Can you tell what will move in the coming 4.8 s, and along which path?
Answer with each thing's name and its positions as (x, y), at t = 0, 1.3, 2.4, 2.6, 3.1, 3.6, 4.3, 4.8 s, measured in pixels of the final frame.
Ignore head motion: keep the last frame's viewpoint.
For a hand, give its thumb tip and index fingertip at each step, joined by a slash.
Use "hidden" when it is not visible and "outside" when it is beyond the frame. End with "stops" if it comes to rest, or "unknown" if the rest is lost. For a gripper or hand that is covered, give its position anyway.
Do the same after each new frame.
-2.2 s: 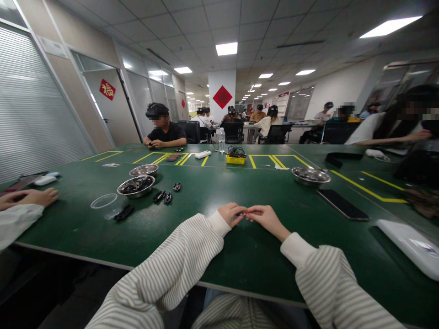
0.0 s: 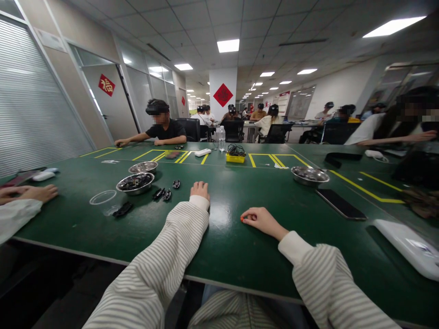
small black USB-style connector: hidden (237, 213) (226, 205) (221, 203) (210, 198) (200, 193) (219, 204) (236, 213)
small orange cap: (242, 220) (243, 213) (232, 203) (223, 199) (206, 192) hidden hidden (243, 213)
left hand: (208, 196)/(209, 188) (240, 215)/(243, 211) (230, 206)/(232, 203) (211, 195)/(212, 193) (202, 193)/(201, 187) (223, 203)/(222, 202) (207, 195)/(207, 194) (240, 219)/(242, 213)

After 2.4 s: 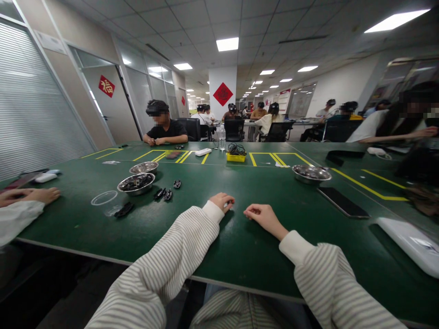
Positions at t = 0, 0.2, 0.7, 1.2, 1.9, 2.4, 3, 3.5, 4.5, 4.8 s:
small black USB-style connector: (227, 205) (222, 202) (210, 197) (200, 192) (219, 203) (237, 212) (237, 212) stops
small orange cap: (233, 202) (224, 198) (206, 191) hidden hidden (244, 212) (244, 213) (244, 211) stops
left hand: (231, 205)/(233, 202) (211, 194)/(212, 192) (203, 193)/(201, 186) (224, 202)/(223, 201) (208, 194)/(207, 193) (240, 218)/(243, 212) (241, 217)/(242, 212) (241, 215)/(242, 211) stops

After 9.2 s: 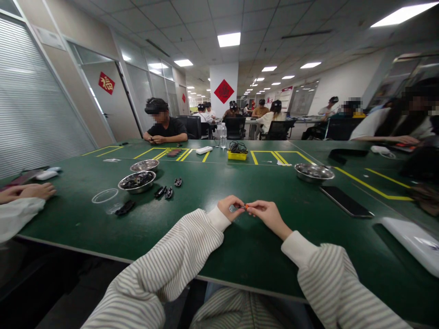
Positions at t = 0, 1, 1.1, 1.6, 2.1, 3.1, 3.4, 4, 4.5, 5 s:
small black USB-style connector: (241, 207) (238, 207) (238, 207) (240, 206) (240, 207) hidden hidden (194, 187) (214, 198) (240, 211)
left hand: (245, 210)/(243, 208) (242, 211)/(244, 202) (242, 210)/(245, 202) (242, 210)/(245, 205) (244, 212)/(245, 203) (198, 186)/(199, 187) (200, 187)/(199, 186) (248, 218)/(248, 211) (202, 190)/(204, 188) (240, 216)/(244, 207)

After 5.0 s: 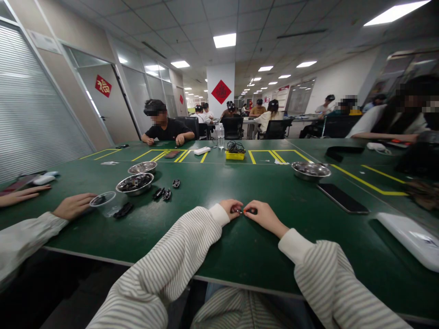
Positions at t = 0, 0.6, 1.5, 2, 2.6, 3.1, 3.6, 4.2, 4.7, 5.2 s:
small black USB-style connector: (237, 210) (237, 208) hidden hidden hidden (201, 190) (211, 194) (239, 208) stops
left hand: (238, 216)/(242, 207) (241, 212)/(242, 208) (240, 209)/(243, 206) (207, 191)/(208, 190) (213, 193)/(212, 191) (242, 214)/(244, 204) (212, 195)/(213, 192) (241, 212)/(244, 207) stops

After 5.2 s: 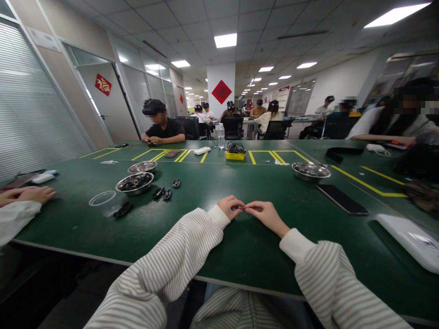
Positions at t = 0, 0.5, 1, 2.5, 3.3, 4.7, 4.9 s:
small black USB-style connector: (238, 207) hidden hidden (229, 202) (238, 206) hidden hidden
small orange cap: (244, 207) hidden hidden hidden (244, 206) (198, 185) hidden
left hand: (242, 210)/(243, 206) (203, 188)/(203, 187) (200, 190)/(199, 183) (230, 206)/(232, 199) (241, 210)/(242, 206) (197, 189)/(194, 183) (203, 191)/(203, 186)

